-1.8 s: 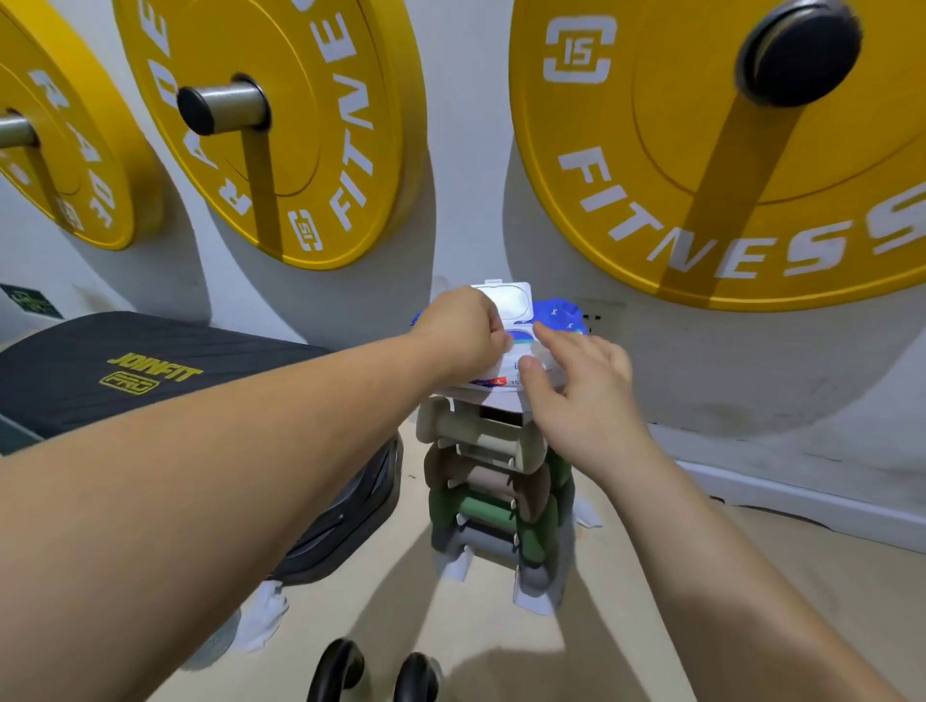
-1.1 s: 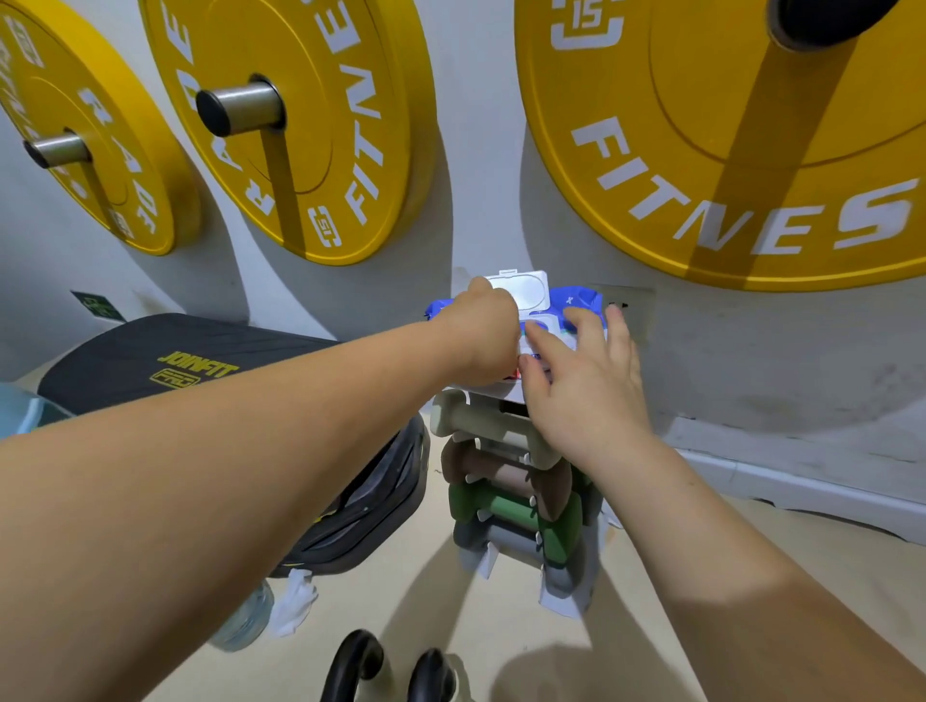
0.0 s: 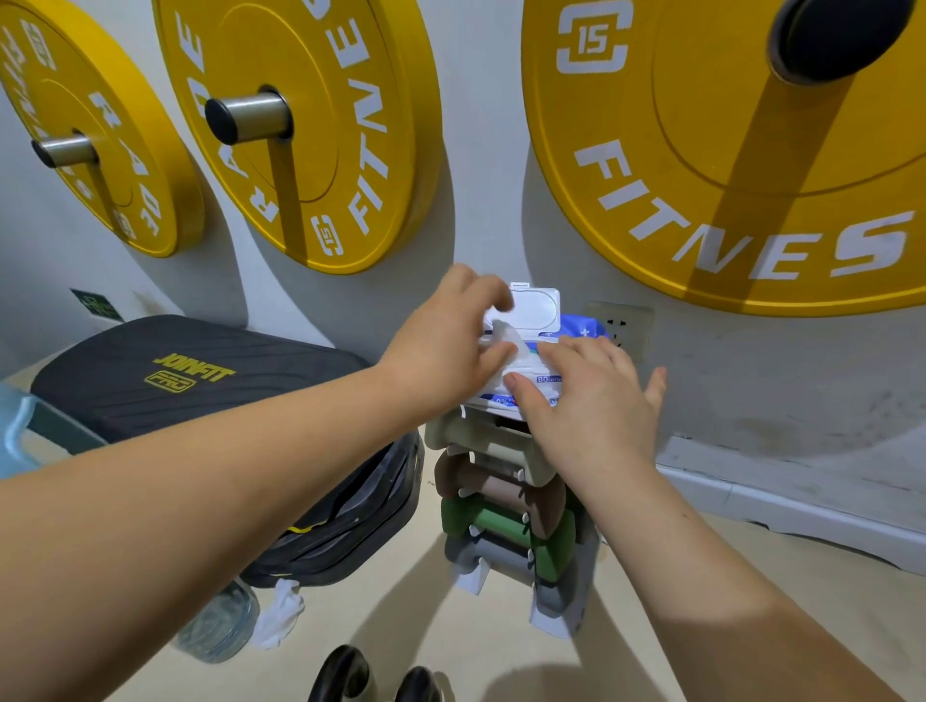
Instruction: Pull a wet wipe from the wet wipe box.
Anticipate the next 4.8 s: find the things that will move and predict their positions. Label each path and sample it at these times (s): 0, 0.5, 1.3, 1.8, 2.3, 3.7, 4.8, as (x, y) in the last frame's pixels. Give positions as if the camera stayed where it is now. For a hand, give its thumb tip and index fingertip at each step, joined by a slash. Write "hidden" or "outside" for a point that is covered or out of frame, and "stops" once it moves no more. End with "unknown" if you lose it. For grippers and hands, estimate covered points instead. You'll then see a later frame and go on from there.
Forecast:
white wet wipe: (503, 340) (502, 341) (500, 342) (520, 337) (517, 343) (509, 328) (529, 341)
blue and white wet wipe pack: (528, 359) (539, 364) (523, 365) (532, 368) (520, 367) (522, 373) (523, 384)
left hand: (514, 339)/(503, 315) (508, 349)/(505, 348) (506, 320)/(524, 308) (524, 320)/(509, 327) (501, 333)/(511, 337) (483, 299)/(476, 328) (516, 337)/(491, 363)
right hand: (518, 367)/(542, 341) (526, 372)/(537, 350) (517, 376)/(533, 348) (521, 372)/(542, 316) (521, 372)/(532, 349) (516, 360)/(527, 348) (577, 326)/(563, 342)

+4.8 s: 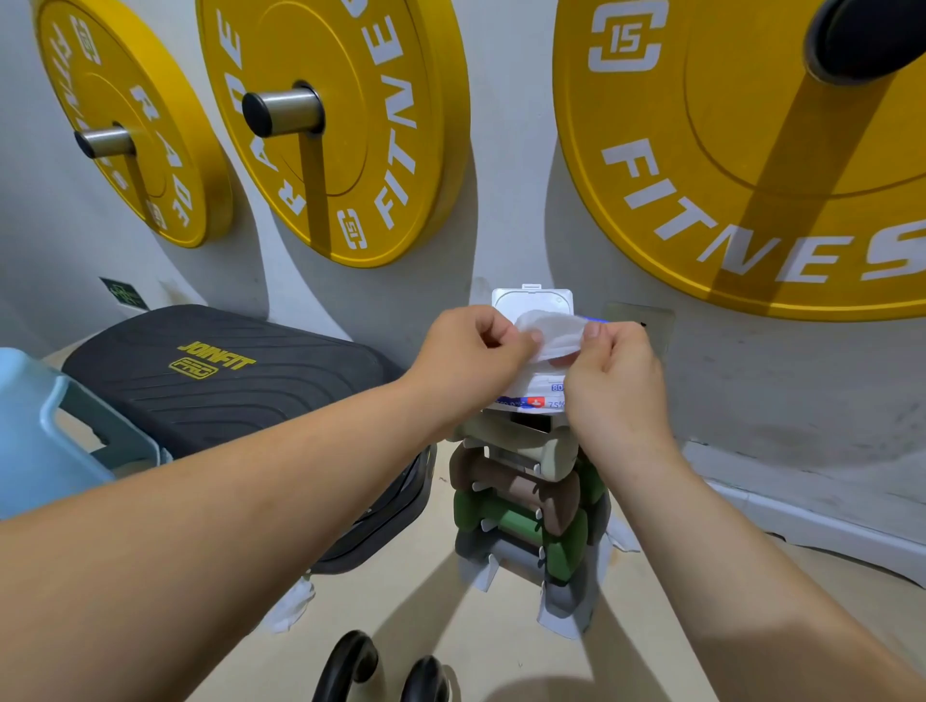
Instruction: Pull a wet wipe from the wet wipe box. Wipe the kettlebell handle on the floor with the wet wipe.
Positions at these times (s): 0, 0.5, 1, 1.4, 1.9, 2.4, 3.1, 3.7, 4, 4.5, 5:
white wet wipe: (551, 334) (547, 330) (541, 323) (537, 314) (523, 299) (517, 314) (505, 294) (473, 372) (496, 531) outside (245, 689)
blue and white wet wipe pack: (538, 373) (538, 373) (548, 374) (545, 369) (548, 365) (538, 369) (552, 353) (544, 344) stops
left hand: (539, 331)/(513, 356) (549, 349)/(527, 348) (520, 304)/(538, 323) (512, 265)/(505, 303) (510, 213)/(512, 259) (497, 276)/(520, 266) (463, 226)/(485, 234) (464, 305)/(469, 313) (440, 433)/(483, 445) (324, 617)/(352, 612) (188, 612)/(223, 618)
right hand: (601, 321)/(586, 337) (613, 299)/(595, 327) (554, 367)/(568, 305) (541, 370)/(539, 356) (520, 350)/(546, 305) (560, 333)/(566, 290) (521, 376)/(529, 356) (542, 342)/(545, 307) (503, 448)/(479, 470) (425, 598)/(443, 655) (328, 608)/(346, 633)

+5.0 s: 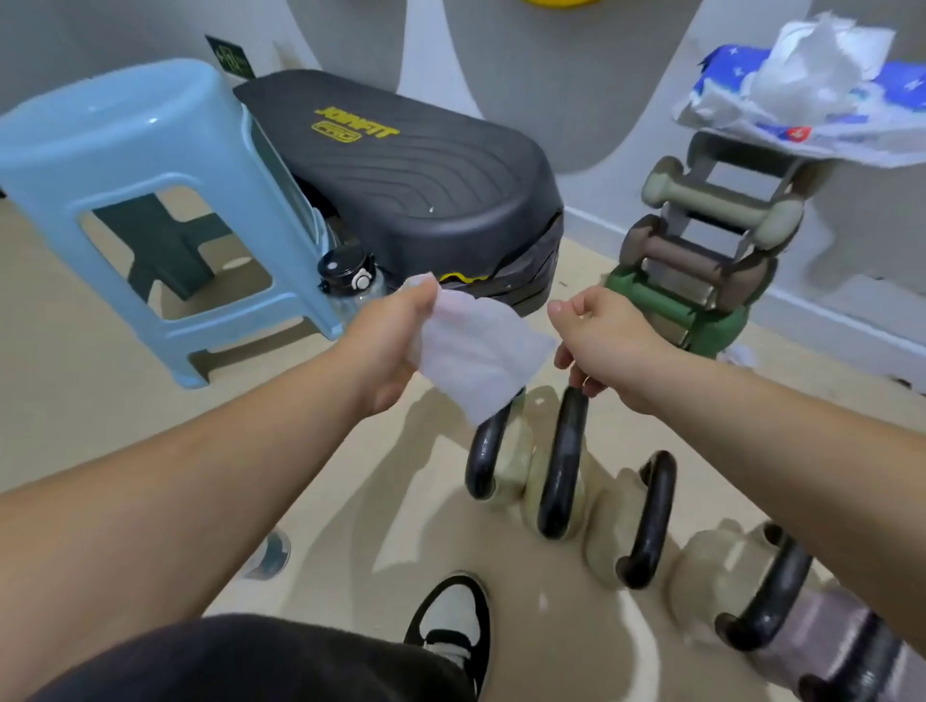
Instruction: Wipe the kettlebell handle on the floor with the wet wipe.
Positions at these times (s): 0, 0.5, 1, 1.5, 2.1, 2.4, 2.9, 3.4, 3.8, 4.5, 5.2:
white wet wipe: (477, 347) (516, 383) (507, 384) (503, 400) (526, 373) (496, 415) (524, 372) (516, 375) (517, 383) (506, 419) (482, 399)
cream kettlebell with black handle: (499, 452) (499, 452) (499, 452) (499, 452) (499, 452) (499, 452) (499, 452) (499, 452) (499, 452) (499, 452) (483, 438)
left hand: (443, 279)/(456, 298) (521, 428)/(516, 428) (515, 401)/(499, 396) (502, 433)/(490, 392) (513, 394)/(511, 367) (492, 452)/(485, 399) (521, 386)/(521, 370) (513, 391)/(501, 383) (526, 393)/(518, 382) (507, 396)/(512, 390) (474, 414)/(499, 364)
right hand: (555, 300)/(561, 325) (543, 378)/(510, 357) (546, 372)/(509, 347) (531, 389)/(506, 358) (544, 380)/(525, 372) (550, 379)/(524, 367) (530, 370)/(520, 353) (532, 372)/(514, 357) (543, 379)/(520, 359) (534, 372)/(519, 358) (535, 392)/(527, 395)

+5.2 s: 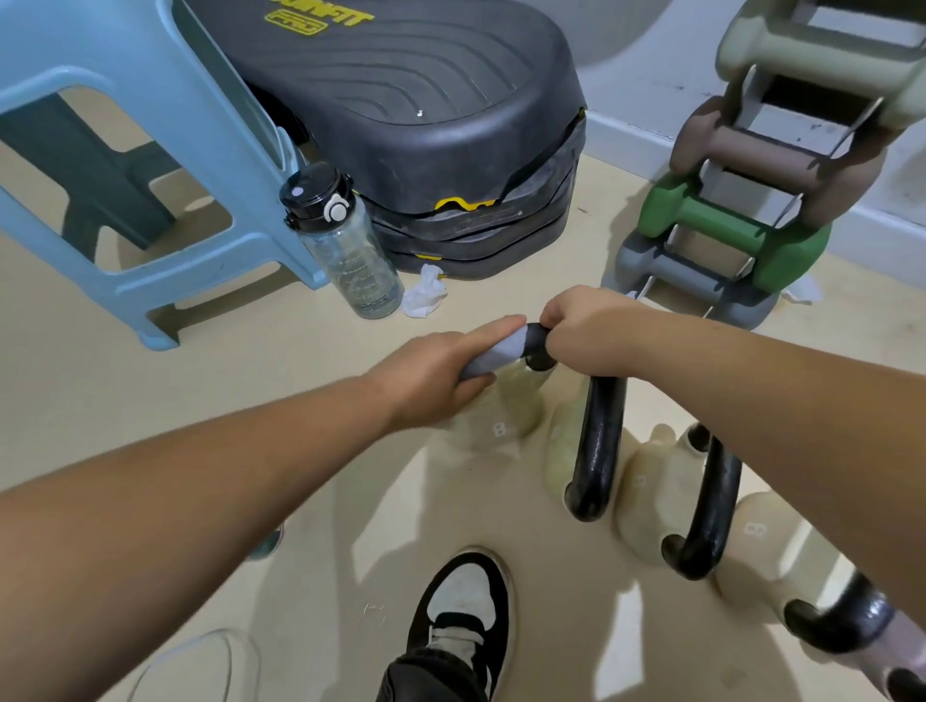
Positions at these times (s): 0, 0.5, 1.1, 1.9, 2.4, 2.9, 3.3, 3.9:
white wet wipe: (495, 355) (469, 355) (484, 330) (457, 446) (462, 359) (507, 307) (467, 395) (442, 393)
cream kettlebell with black handle: (495, 398) (477, 400) (476, 403) (476, 405) (485, 396) (472, 391) stops
left hand: (486, 373)/(515, 309) (474, 383)/(451, 320) (490, 339)/(487, 310) (490, 339)/(450, 303) (470, 380)/(442, 328) (501, 306)/(486, 330) (469, 412)/(437, 363) (419, 404)/(453, 444)
right hand: (565, 344)/(552, 347) (520, 360)/(477, 305) (516, 351)/(473, 336) (499, 335)/(468, 310) (504, 329)/(469, 314) (532, 303)/(509, 274) (534, 350)/(491, 310) (501, 342)/(473, 325)

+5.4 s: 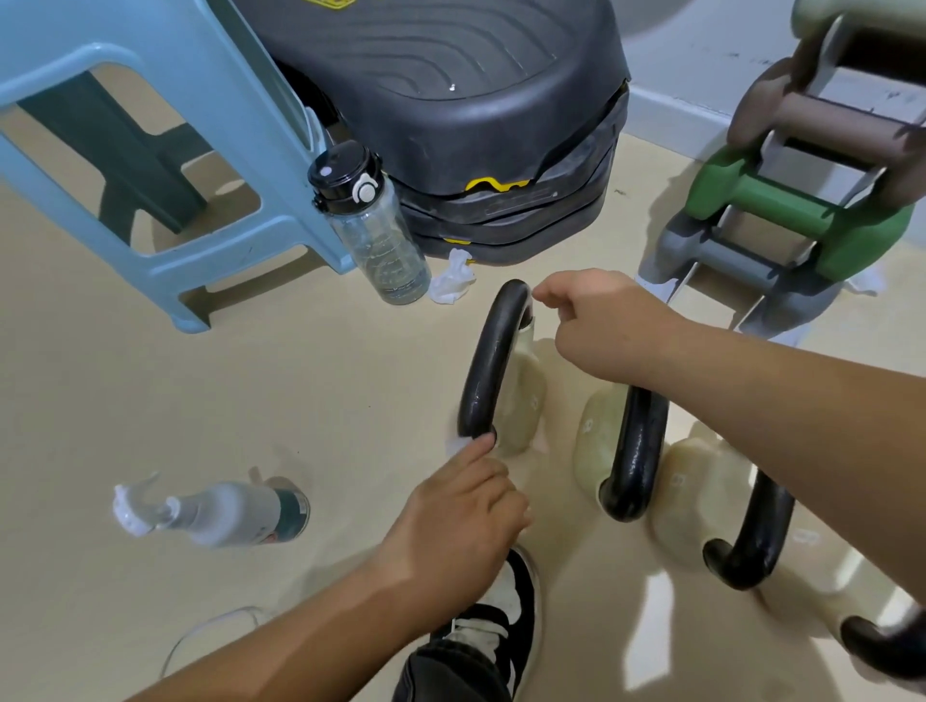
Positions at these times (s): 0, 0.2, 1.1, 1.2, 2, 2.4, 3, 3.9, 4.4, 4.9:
white wet wipe: (460, 443) (464, 385) (447, 393) (410, 399) (514, 431) (408, 337) (464, 392) (515, 356) (516, 339) (529, 297)
left hand: (498, 501)/(498, 513) (408, 352)/(436, 383) (412, 394)/(454, 400) (378, 388)/(415, 399) (497, 486)/(509, 452) (395, 347)/(430, 354) (424, 385)/(456, 409) (475, 331)/(504, 335) (479, 305)/(498, 317) (507, 360)/(532, 356)
right hand: (572, 324)/(533, 292) (555, 318)/(523, 293) (525, 326)/(521, 330) (531, 329)/(521, 330) (552, 352)/(508, 289) (542, 326)/(517, 306) (561, 313)/(526, 301) (571, 321)/(542, 304) (554, 309)/(535, 277) (592, 327)/(559, 300)

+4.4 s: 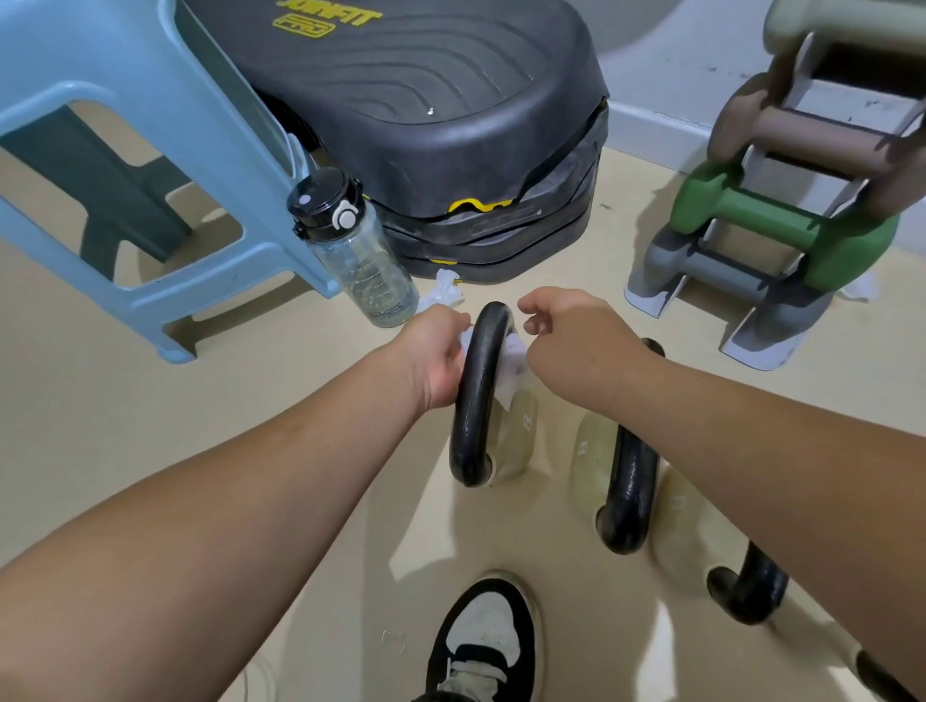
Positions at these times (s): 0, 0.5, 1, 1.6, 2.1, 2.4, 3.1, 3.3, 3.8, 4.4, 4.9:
white wet wipe: (505, 362) (514, 321) (508, 539) (650, 345) (672, 446) (679, 406) (645, 416) (633, 433) (585, 430) (598, 480) (625, 394)
pale green kettlebell with black handle: (612, 475) (612, 475) (612, 475) (612, 475) (612, 475) (612, 475) (636, 462) (627, 464) (608, 450) (600, 455) (592, 464)
left hand: (464, 329)/(485, 340) (494, 387)/(519, 382) (550, 450)/(566, 471) (642, 426)/(672, 372) (709, 528)/(710, 478) (687, 446)/(697, 402) (631, 472)/(617, 382) (617, 483)/(613, 399) (602, 466)/(552, 403) (611, 531)/(577, 440) (627, 378)/(613, 372)
right hand: (539, 333)/(519, 300) (579, 352)/(544, 324) (661, 372)/(645, 353) (715, 411)/(666, 386) (758, 427)/(703, 405) (762, 405)/(717, 389) (677, 412)/(649, 384) (692, 395)/(664, 402) (648, 381)/(608, 346) (649, 375)/(615, 341) (635, 378)/(619, 336)

